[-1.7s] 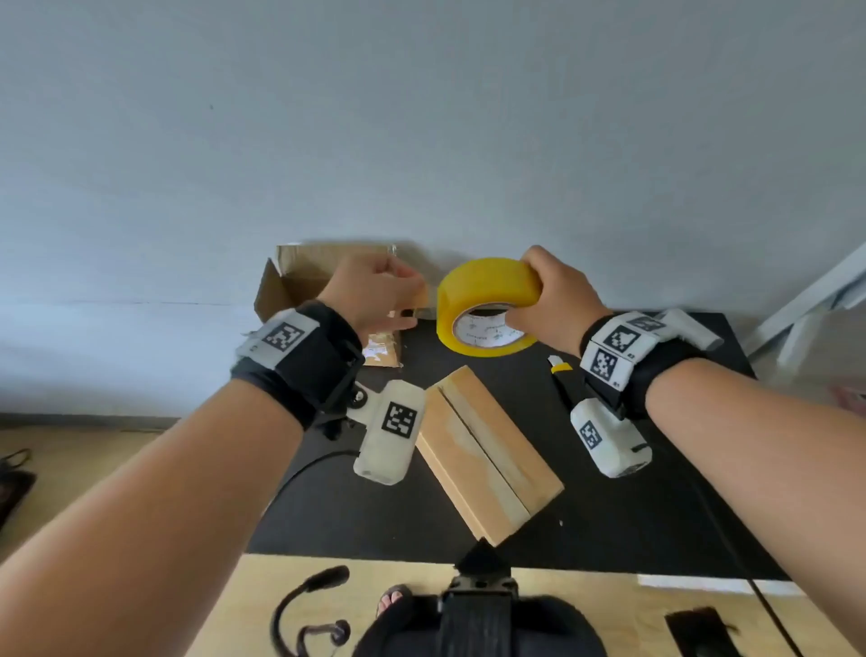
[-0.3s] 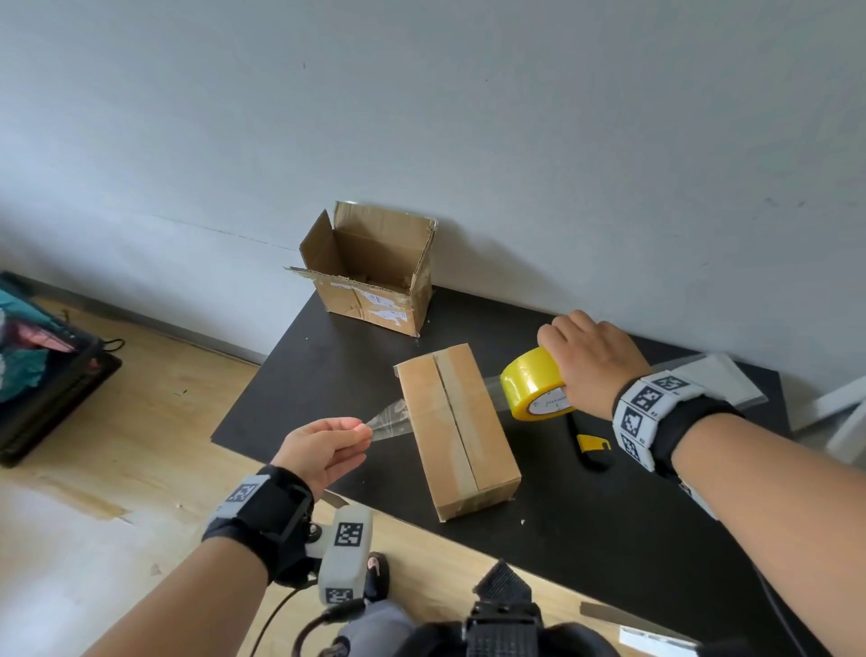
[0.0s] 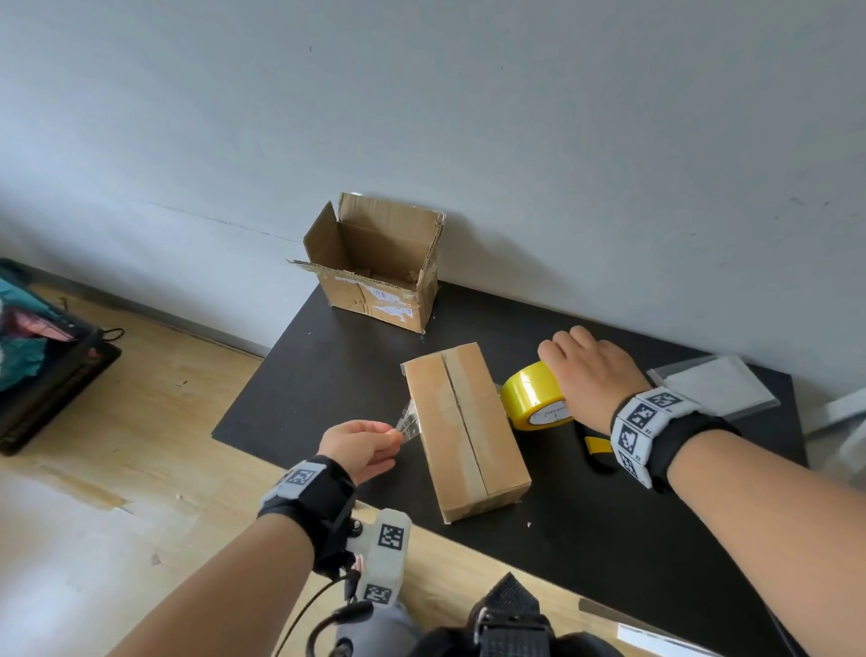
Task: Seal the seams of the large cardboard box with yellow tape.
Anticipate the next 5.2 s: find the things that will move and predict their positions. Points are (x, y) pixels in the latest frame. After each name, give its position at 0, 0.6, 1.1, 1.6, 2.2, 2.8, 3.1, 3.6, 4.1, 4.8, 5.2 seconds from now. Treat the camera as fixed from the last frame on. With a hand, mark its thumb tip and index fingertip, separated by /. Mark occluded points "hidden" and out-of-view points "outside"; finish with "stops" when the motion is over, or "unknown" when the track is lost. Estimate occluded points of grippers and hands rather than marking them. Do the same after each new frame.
yellow tape roll: (536, 397) (529, 400) (529, 401) (514, 405) (519, 334) (512, 322) (523, 313) (521, 301) (519, 295) (521, 287) (520, 287)
closed cardboard box: (467, 431) (467, 431) (467, 428) (455, 431) (473, 394) (484, 387) (489, 385) (492, 370) (496, 365) (525, 365) (525, 365)
black and yellow utility knife: (595, 444) (595, 444) (595, 444) (595, 444) (595, 444) (595, 444) (595, 444) (582, 419) (588, 403) (635, 315) (557, 353)
left hand: (397, 437)/(392, 433) (422, 427)/(395, 422) (411, 397)/(412, 417) (511, 384)/(452, 334) (478, 344)/(435, 321) (482, 368)/(496, 300) (499, 355)/(515, 338) (507, 343)/(521, 333) (501, 333)/(524, 321) (509, 314)/(521, 303) (514, 318)/(516, 303)
right hand: (577, 388)/(550, 359) (564, 393)/(538, 362) (561, 401)/(537, 365) (530, 416)/(527, 372) (547, 337)/(561, 297) (545, 300)/(554, 295) (593, 337)/(586, 309) (573, 436)/(585, 404) (572, 409)/(598, 400) (657, 336)/(650, 312) (602, 362)/(575, 339)

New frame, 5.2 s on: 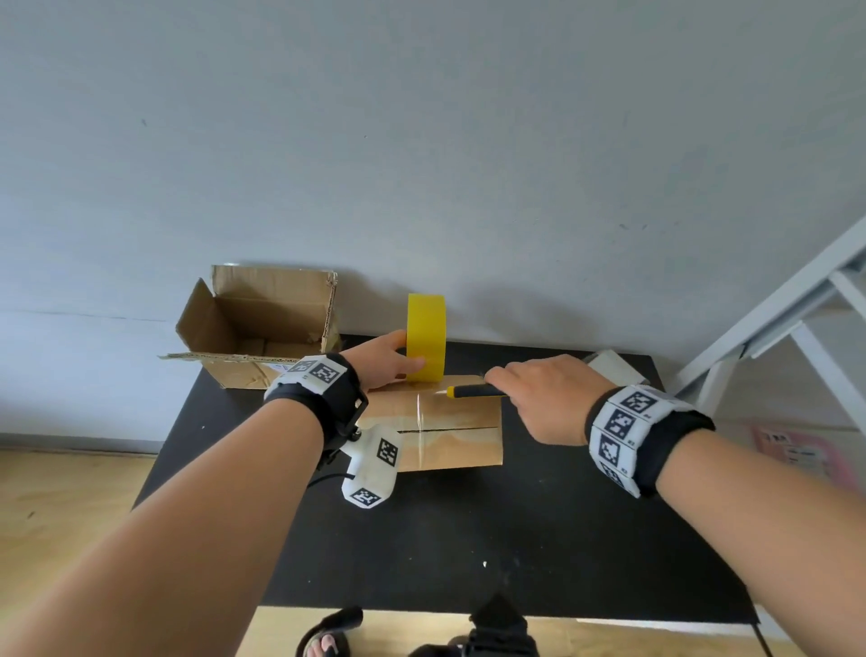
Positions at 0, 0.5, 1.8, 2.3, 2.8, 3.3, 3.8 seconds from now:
yellow tape roll: (426, 336) (421, 335) (401, 336) (393, 339) (423, 356) (421, 367) (422, 348)
black and yellow utility knife: (474, 392) (457, 383) (430, 363) (489, 338) (527, 367) (523, 403) (520, 438)
left hand: (428, 367)/(425, 350) (421, 368)/(426, 344) (411, 365)/(413, 347) (398, 364)/(399, 348) (397, 384)/(403, 362) (398, 376)/(408, 369) (438, 385)/(433, 386)
right hand: (516, 395)/(487, 378) (505, 385)/(469, 368) (460, 353)/(442, 356) (515, 338)/(502, 340) (542, 377)/(530, 355) (517, 420)/(516, 392) (543, 415)/(527, 399)

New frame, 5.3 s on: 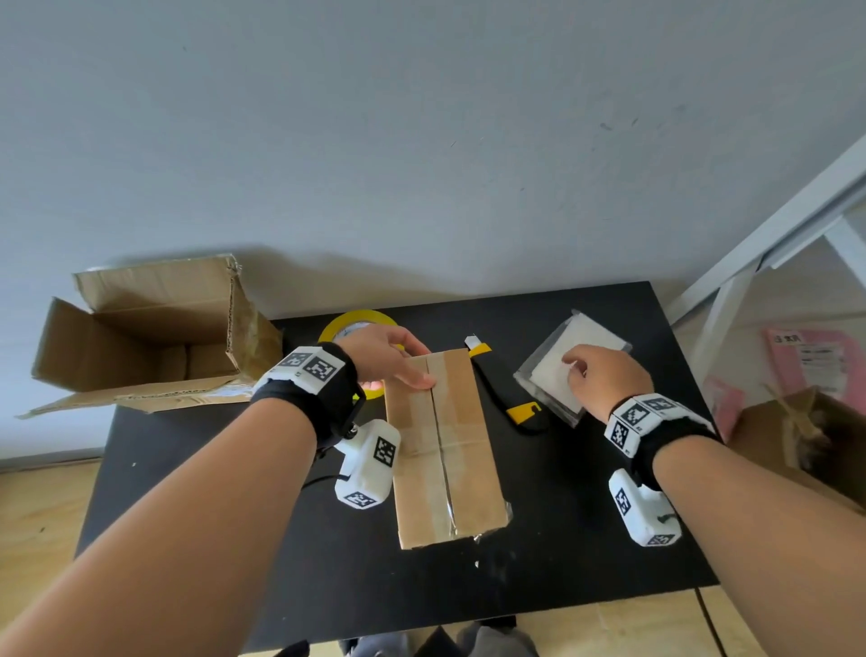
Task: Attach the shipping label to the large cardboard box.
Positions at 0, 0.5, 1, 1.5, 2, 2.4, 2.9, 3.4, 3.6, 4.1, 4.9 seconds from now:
clear plastic sleeve: (571, 363) (557, 385) (562, 388) (496, 289) (460, 286) (420, 325) (338, 240) (379, 284) (362, 270) (342, 263) (350, 253)
left hand: (434, 392)/(431, 367) (435, 392)/(430, 368) (440, 384)/(429, 358) (465, 350)/(459, 308) (424, 328)/(429, 323) (393, 337)/(359, 341) (353, 263)/(351, 244) (363, 331)/(374, 195) (352, 318)/(331, 233) (338, 310)/(321, 233) (343, 299)/(317, 223)
right hand: (575, 364)/(564, 352) (571, 379)/(597, 343) (596, 361)/(606, 369) (523, 221)/(529, 220) (515, 175)/(509, 159) (459, 256)/(458, 220) (407, 275)/(405, 249) (401, 241)/(396, 222) (398, 243)/(404, 244) (377, 253)/(378, 244) (337, 246)/(371, 241)

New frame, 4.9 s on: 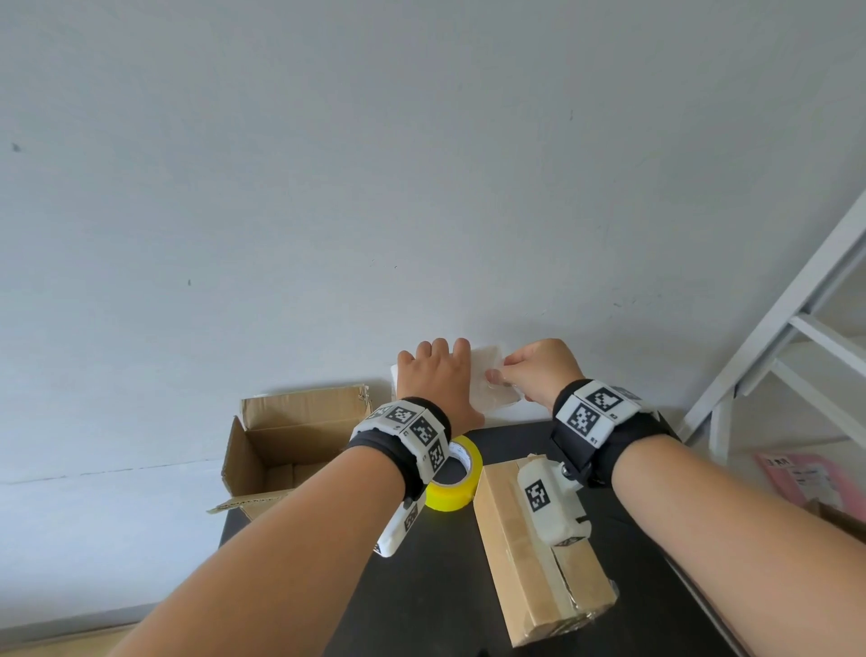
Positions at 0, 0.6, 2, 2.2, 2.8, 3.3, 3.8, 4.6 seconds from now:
clear plastic sleeve: (476, 379) (468, 389) (462, 393) (469, 394) (575, 423) (597, 455) stops
white shipping label: hidden hidden (536, 377) (558, 369) (587, 401) (594, 449) (590, 415) (575, 387)
left hand: (476, 410)/(459, 360) (460, 415)/(448, 368) (458, 428)/(442, 370) (468, 427)/(453, 374) (572, 442)/(552, 379) (530, 432)/(519, 391) (522, 412)/(526, 399) (541, 394)/(537, 396)
right hand: (483, 373)/(497, 370) (475, 383)/(489, 386) (560, 379)/(557, 374) (584, 374)/(588, 372) (596, 401)/(601, 397) (634, 449)/(636, 454) (604, 408)/(598, 400) (594, 386)/(590, 378)

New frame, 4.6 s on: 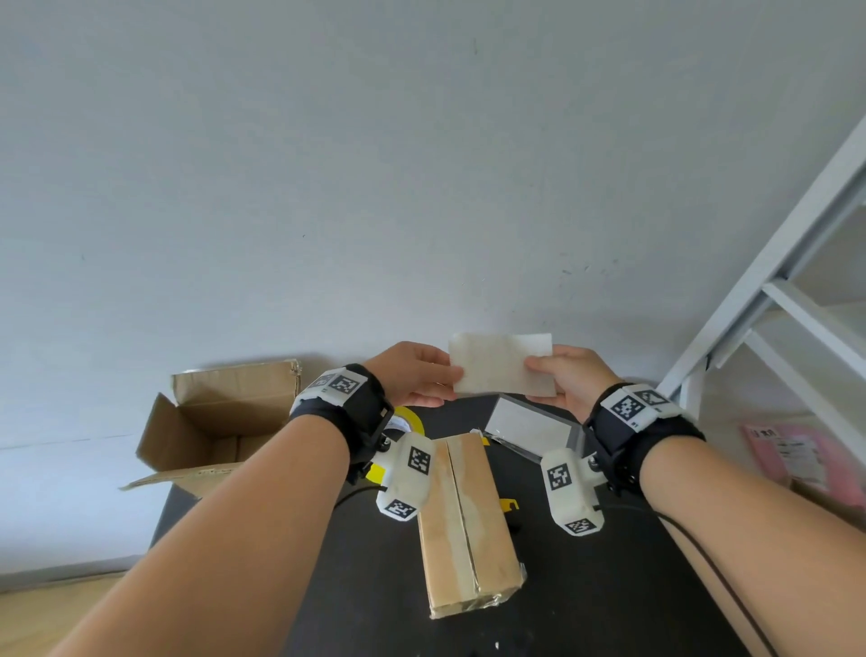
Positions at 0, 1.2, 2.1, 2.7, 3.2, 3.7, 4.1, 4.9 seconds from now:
closed cardboard box: (467, 524) (467, 524) (467, 524) (467, 524) (467, 524) (467, 524) (467, 524) (449, 530)
white shipping label: (502, 364) (465, 376) (471, 382) (461, 417) (431, 397) (392, 373) (379, 396) (346, 420)
white label backing paper: hidden hidden hidden hidden (472, 385) (493, 401) (512, 427) (519, 428)
left hand: (460, 372)/(453, 375) (448, 361)/(452, 376) (454, 380)/(450, 378) (443, 375)/(451, 378) (415, 360)/(415, 356) (374, 343)/(371, 325) (362, 376)/(362, 360) (333, 421)/(342, 393)
right hand: (526, 363)/(527, 353) (447, 374)/(449, 383) (460, 370)/(461, 384) (482, 374)/(461, 381) (506, 393)/(493, 386) (546, 395)/(549, 408) (531, 426)/(528, 406) (401, 483)/(444, 433)

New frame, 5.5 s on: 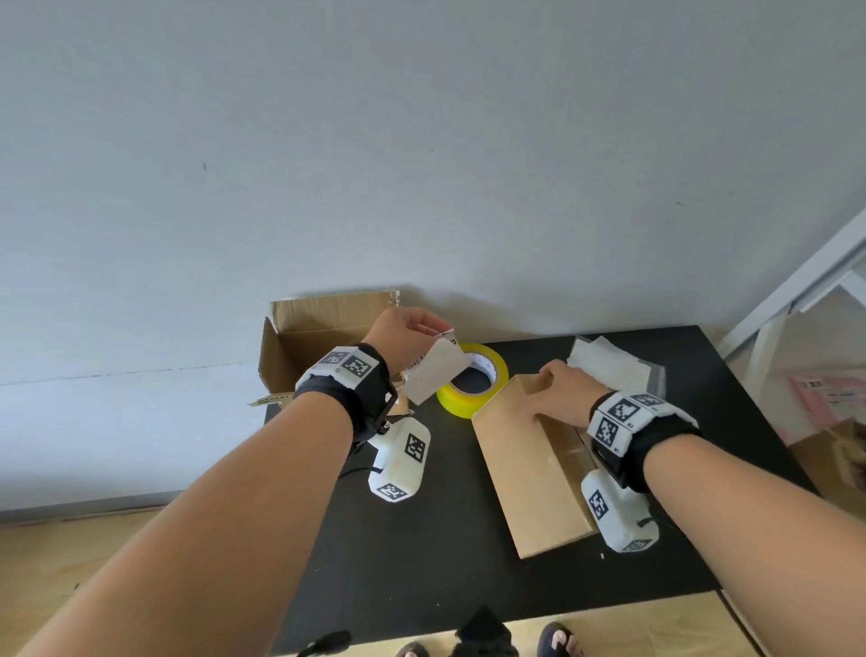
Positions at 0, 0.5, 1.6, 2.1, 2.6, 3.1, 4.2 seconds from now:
closed cardboard box: (536, 467) (505, 482) (521, 480) stops
white shipping label: (436, 368) (439, 374) (516, 429) (521, 463) stops
left hand: (447, 341)/(448, 333) (450, 350)/(450, 345) (496, 379)/(503, 363) (501, 412)/(502, 395) (505, 419)/(500, 398) (500, 419)/(481, 393) (483, 412)/(463, 404)
right hand: (520, 415)/(540, 378) (524, 430)/(512, 407) (548, 441)/(553, 422) (540, 470)/(549, 460) (538, 470)/(546, 458) (535, 467)/(543, 459) (507, 403)/(526, 402)

